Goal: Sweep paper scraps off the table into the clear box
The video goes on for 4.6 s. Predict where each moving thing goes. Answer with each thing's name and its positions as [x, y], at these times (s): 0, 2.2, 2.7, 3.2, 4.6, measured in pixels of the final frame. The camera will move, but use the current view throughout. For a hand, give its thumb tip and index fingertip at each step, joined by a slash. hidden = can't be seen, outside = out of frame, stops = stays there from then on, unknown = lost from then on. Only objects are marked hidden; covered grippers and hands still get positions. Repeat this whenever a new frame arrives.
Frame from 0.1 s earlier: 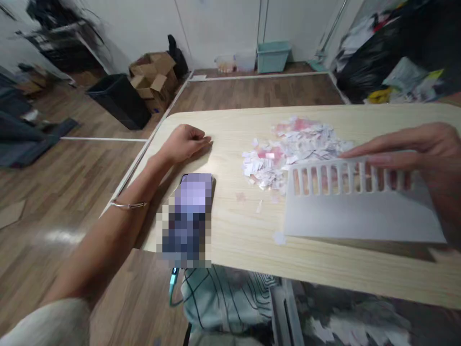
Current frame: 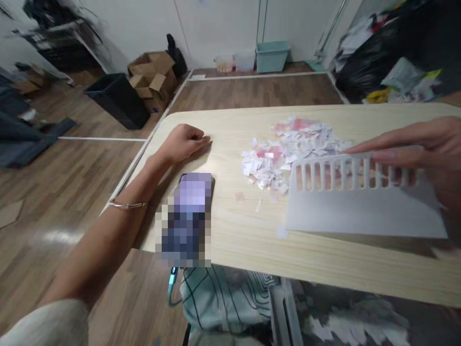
white slotted plastic scraper: [362, 197] hidden [374, 206] [371, 206] hidden
white paper scrap: [282, 233] hidden [301, 260] [302, 261] hidden

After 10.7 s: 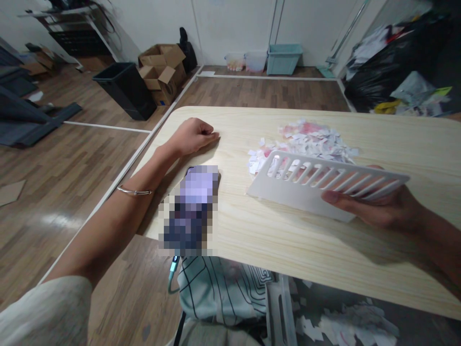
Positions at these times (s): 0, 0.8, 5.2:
white slotted plastic scraper: [321, 185] [332, 196] hidden
pink paper scrap: [244, 203] [244, 217] hidden
right hand: [313, 195]/[321, 202] [333, 205]/[325, 199] unknown

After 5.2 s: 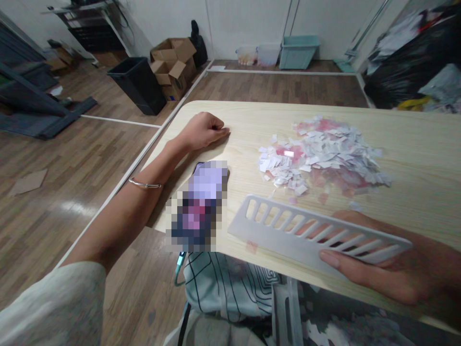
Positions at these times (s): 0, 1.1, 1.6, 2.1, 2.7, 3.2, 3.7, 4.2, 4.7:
white slotted plastic scraper: hidden hidden [301, 284] [296, 293] [311, 262] [313, 261] [315, 259] [348, 194] [323, 209]

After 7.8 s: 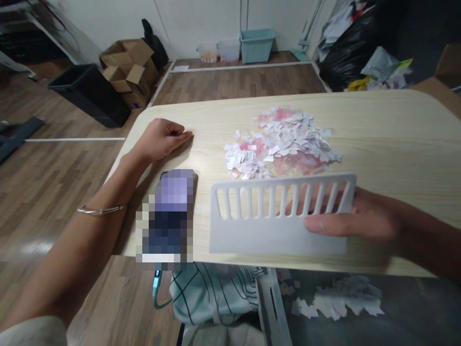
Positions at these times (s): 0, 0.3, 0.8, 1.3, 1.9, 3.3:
white slotted plastic scraper: hidden [310, 138] [310, 131] [313, 150] [310, 165] [342, 219]

